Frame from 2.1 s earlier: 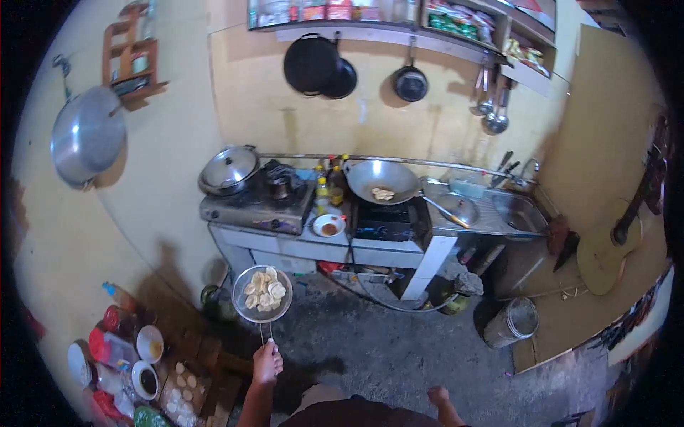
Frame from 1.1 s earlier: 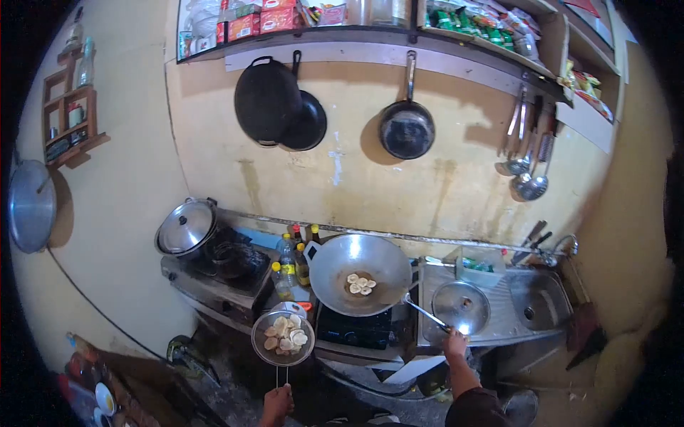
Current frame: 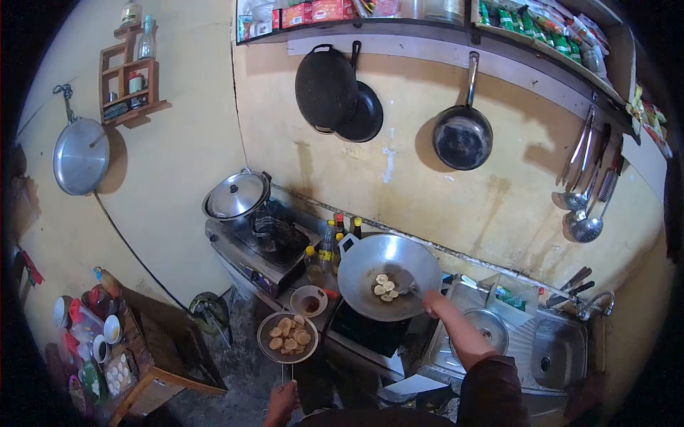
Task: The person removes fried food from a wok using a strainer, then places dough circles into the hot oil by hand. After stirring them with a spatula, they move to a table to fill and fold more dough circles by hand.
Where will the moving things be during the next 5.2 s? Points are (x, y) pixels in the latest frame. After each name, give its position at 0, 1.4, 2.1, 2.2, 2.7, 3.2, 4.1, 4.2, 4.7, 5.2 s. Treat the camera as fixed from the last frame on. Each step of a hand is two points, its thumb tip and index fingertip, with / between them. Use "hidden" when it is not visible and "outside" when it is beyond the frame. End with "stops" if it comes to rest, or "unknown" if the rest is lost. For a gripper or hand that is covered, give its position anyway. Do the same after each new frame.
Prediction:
wire mesh strainer: (287, 338) (358, 293) (362, 279) (360, 273) (352, 273) (351, 278) (356, 294) (362, 297) (379, 285) (385, 279)
metal spatula with wooden handle: (417, 292) (419, 287) (423, 280) (417, 281) (396, 307) (401, 313) (426, 317) (427, 321) (462, 339) (480, 334)
batch of fried dough pieces: (385, 287) (389, 267) (364, 276) (360, 271) (352, 272) (353, 277) (356, 291) (362, 294) (377, 283) (381, 275)
fried dough piece: hidden hidden hidden hidden hidden (370, 302) (399, 282) (396, 279) hidden hidden
left hand: (295, 381)/(295, 390) (353, 323)/(348, 333) (359, 312)/(353, 320) (356, 307)/(350, 316) (348, 307)/(342, 319) (349, 314)/(341, 325) (355, 325)/(346, 333) (360, 326)/(352, 334) (371, 318)/(368, 327) (375, 314)/(371, 320)
right hand: (426, 308)/(429, 307) (449, 295)/(438, 291) (429, 297)/(429, 295) (423, 298)/(423, 297) (405, 325)/(407, 326) (411, 330)/(411, 327) (437, 309)/(432, 312) (438, 313)/(435, 317) (444, 346)/(447, 332) (449, 351)/(455, 336)

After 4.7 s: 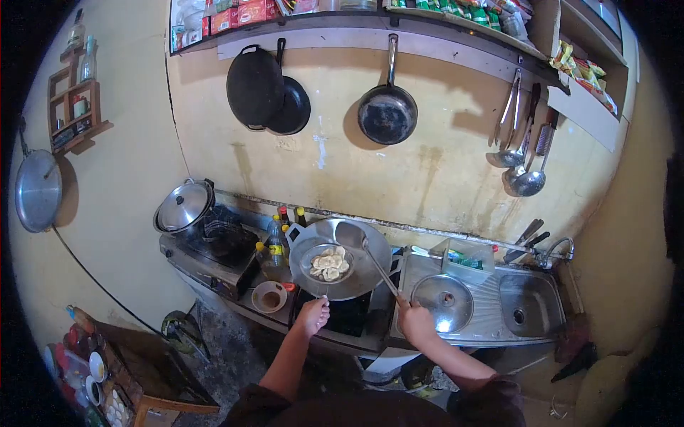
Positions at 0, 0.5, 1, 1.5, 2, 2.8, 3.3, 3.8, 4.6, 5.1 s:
wire mesh strainer: (327, 264) (331, 256) (331, 260) (340, 266) (340, 276) (326, 265) (332, 262) (334, 272) (310, 270) (131, 323)
metal spatula with wooden handle: (381, 270) (390, 273) (431, 304) (425, 325) (426, 333) (429, 311) (405, 310) stops
batch of fried dough pieces: (328, 265) (332, 256) (331, 260) (341, 266) (342, 275) (327, 265) (333, 262) (336, 272) (309, 267) (130, 322)
left hand: (326, 297)/(326, 305) (329, 292)/(326, 298) (328, 294)/(325, 299) (338, 298)/(336, 303) (341, 308)/(339, 314) (335, 307)/(333, 313) (337, 303)/(336, 310) (338, 306)/(337, 312) (304, 310)/(304, 316) (136, 356)/(138, 362)
right hand: (402, 310)/(402, 296) (410, 315)/(411, 300) (441, 346)/(446, 332) (446, 355)/(447, 345) (459, 346)/(458, 340) (454, 336)/(455, 327) (433, 331)/(433, 322) (441, 341)/(444, 327) (402, 382)/(402, 373) (291, 399)/(289, 388)

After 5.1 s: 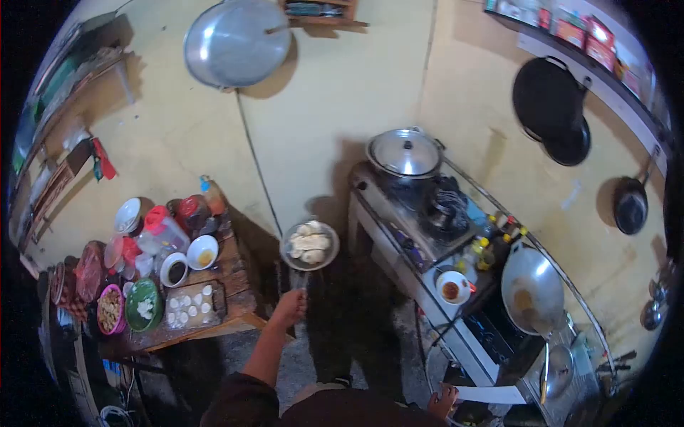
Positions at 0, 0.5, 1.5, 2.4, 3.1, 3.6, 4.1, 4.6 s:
wire mesh strainer: (309, 246) (200, 251) stops
wooden cutting board: (195, 306) (195, 306) (190, 307) (281, 317) (392, 306) (421, 303) (429, 308) (436, 304)
batch of fried dough pieces: (309, 243) (200, 250) stops
white dough circle: hidden hidden hidden (307, 338) (437, 342) (546, 299) (531, 293) (527, 295)
white dough circle: hidden hidden hidden (296, 331) (397, 320) (425, 313) (433, 317) (437, 314)
white dough circle: hidden hidden hidden (285, 345) (382, 329) (417, 326) (433, 327) (434, 323)
white dough circle: hidden hidden hidden (288, 311) (401, 300) (427, 294) (435, 298) (441, 294)
white dough circle: hidden hidden hidden (276, 325) (384, 307) (414, 304) (426, 309) (430, 303)
white dough circle: hidden hidden hidden (265, 313) (378, 291) (406, 291) (418, 299) (422, 291)
white dough circle: hidden hidden hidden (279, 291) (404, 277) (424, 273) (429, 280) (438, 274)
left hand: (304, 289)/(302, 297) (209, 272)/(211, 274) (209, 316)/(211, 315) (279, 366)/(281, 358) (363, 348)/(368, 341) (409, 348)/(406, 347) (441, 338)/(428, 331) (436, 339)/(422, 330)
right hand: (435, 397)/(443, 387) (410, 378)/(415, 368) (396, 366)/(398, 357) (309, 338)/(306, 325) (446, 345)/(447, 339) (548, 298)/(550, 297) (537, 286)/(537, 288) (555, 286)/(556, 285)

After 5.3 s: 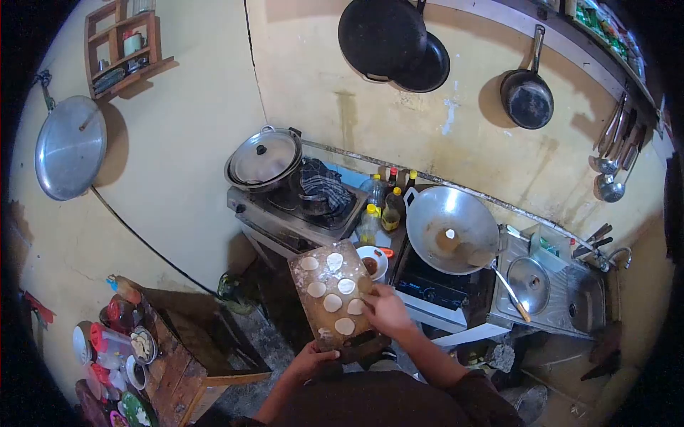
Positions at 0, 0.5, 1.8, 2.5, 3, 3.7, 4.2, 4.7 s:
wooden cutting board: (338, 299) (346, 304) (347, 300) (342, 305) (355, 305) (369, 293) stops
white dough circle: (356, 306) (381, 300) (443, 242) stops
white dough circle: (344, 326) (350, 328) (354, 320) (349, 329) (376, 316) (460, 242) stops
white dough circle: (346, 286) (352, 291) (349, 287) (351, 293) (362, 290) (368, 282) (366, 285) (374, 281)
white dough circle: (332, 303) (338, 306) (340, 301) (338, 307) (349, 304) (362, 293) stops
white dough circle: (316, 288) (323, 293) (325, 291) (322, 295) (335, 292) (347, 284) (344, 287) (349, 283)
white dough circle: (335, 260) (341, 267) (337, 266) (339, 270) (353, 267) (358, 261) (356, 264) (365, 259)
left hand: (338, 353)/(340, 342) (345, 354)/(346, 344) (356, 342)/(353, 334) (345, 356)/(346, 347) (354, 351)/(355, 343) (379, 333)/(372, 329) (375, 333)/(371, 330) (371, 340)/(370, 334)
right hand: (365, 306)/(366, 297) (390, 297)/(389, 291) (465, 228)/(468, 229) (356, 326)/(354, 316) (384, 314)/(383, 310) (465, 231)/(467, 230) (471, 221)/(471, 222) (404, 279)/(403, 272)

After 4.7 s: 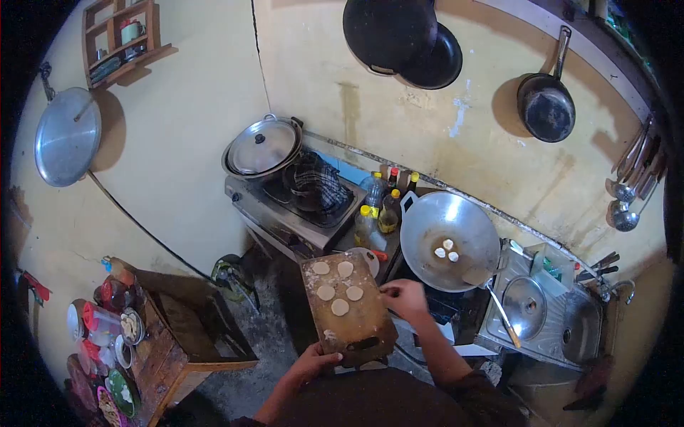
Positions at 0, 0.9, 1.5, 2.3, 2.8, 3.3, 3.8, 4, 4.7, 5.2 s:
white dough circle: (354, 292) (357, 304) (385, 283) (437, 242) stops
white dough circle: (340, 307) (342, 314) (344, 306) (330, 316) (334, 309) (337, 306) (333, 318) (361, 311) (461, 245) (457, 246)
white dough circle: (326, 292) (328, 298) (330, 290) (317, 303) (321, 295) (322, 290) (322, 298) (324, 297) (328, 294) (329, 286)
white dough circle: (345, 269) (351, 275) (353, 267) (331, 277) (337, 269) (343, 266) (347, 276) (349, 278) (347, 271) (348, 262)
left hand: (340, 356)/(342, 348) (337, 367)/(339, 358) (341, 358)/(342, 349) (347, 357)/(339, 343) (345, 353)/(344, 345) (336, 358)/(337, 348) (325, 366)/(329, 355) (326, 366)/(330, 355) (351, 346)/(347, 337) (348, 346)/(348, 339)
right hand: (384, 296)/(385, 288) (358, 299)/(357, 291) (392, 279)/(386, 275) (439, 232)/(440, 231) (456, 215)/(459, 213) (348, 306)/(347, 293) (340, 318)/(342, 310) (370, 312)/(370, 307) (468, 234)/(470, 234) (519, 245)/(521, 243)

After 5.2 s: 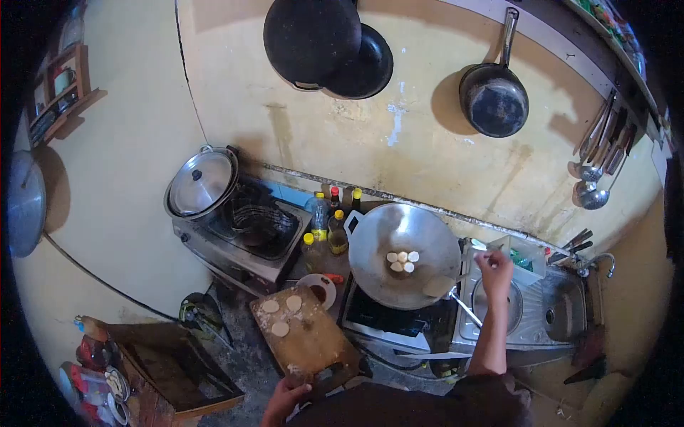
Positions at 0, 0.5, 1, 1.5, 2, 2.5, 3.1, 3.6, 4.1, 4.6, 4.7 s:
wooden cutting board: (305, 339) (296, 355) (291, 369) (300, 362) (302, 355) (300, 353) (299, 367) (305, 370) (325, 352) (331, 337) (329, 333)
white dough circle: (280, 329) (275, 338) (269, 357) (393, 298) (399, 281) (399, 281) (399, 281) (399, 281) (399, 281) (399, 281) hidden
white dough circle: (294, 303) (291, 314) (291, 328) (296, 323) (294, 319) (291, 312) (301, 328) (310, 327) (328, 312) (340, 302) (358, 284)
left hand: (310, 387)/(311, 378) (296, 409)/(298, 396) (290, 419)/(292, 407) (300, 410)/(301, 397) (309, 402)/(308, 391) (301, 400)/(303, 389) (294, 422)/(296, 409) (298, 426)/(300, 411) (319, 409)/(319, 394) (331, 393)/(327, 381) (330, 389)/(326, 377)
right hand: (477, 258)/(480, 255) (318, 357)/(316, 341) (276, 361)/(277, 352) (395, 298)/(396, 293) (403, 271)/(414, 260) (406, 319)/(404, 318) (310, 336)/(313, 319) (316, 326)/(321, 320) (332, 312)/(334, 306) (347, 296)/(344, 290) (365, 281)/(364, 277)

